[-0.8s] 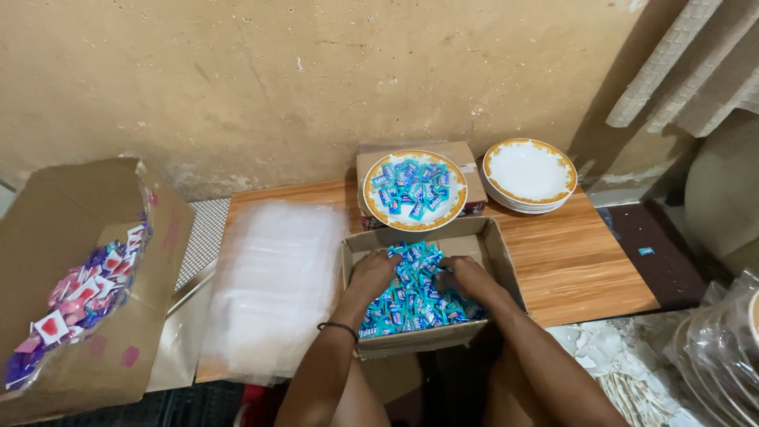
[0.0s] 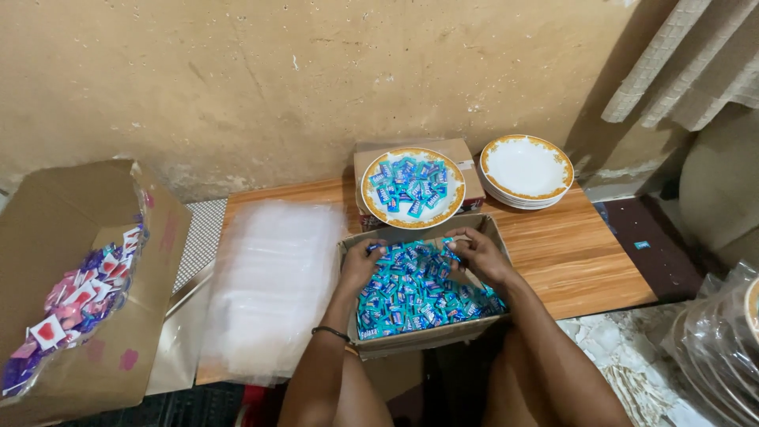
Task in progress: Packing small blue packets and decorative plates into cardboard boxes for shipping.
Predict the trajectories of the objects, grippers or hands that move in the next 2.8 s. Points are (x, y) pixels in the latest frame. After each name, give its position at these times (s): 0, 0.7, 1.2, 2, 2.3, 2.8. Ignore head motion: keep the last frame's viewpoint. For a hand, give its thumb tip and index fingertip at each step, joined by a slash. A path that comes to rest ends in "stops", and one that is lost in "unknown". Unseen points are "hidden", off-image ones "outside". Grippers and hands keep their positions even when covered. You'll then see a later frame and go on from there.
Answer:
handful of small blue packets: (452, 248) (424, 217) hidden hidden hidden hidden
handful of small blue packets: (379, 251) (381, 254) (377, 250) (397, 193) hidden hidden
left hand: (385, 249)/(386, 242) (388, 247)/(388, 245) (385, 248)/(382, 238) (402, 196)/(406, 187) (434, 220)/(429, 212) (432, 256)/(425, 251)
right hand: (449, 246)/(446, 233) (422, 217)/(417, 212) (422, 276)/(423, 273) (421, 271)/(426, 282) (424, 270)/(429, 282) (432, 269)/(435, 264)

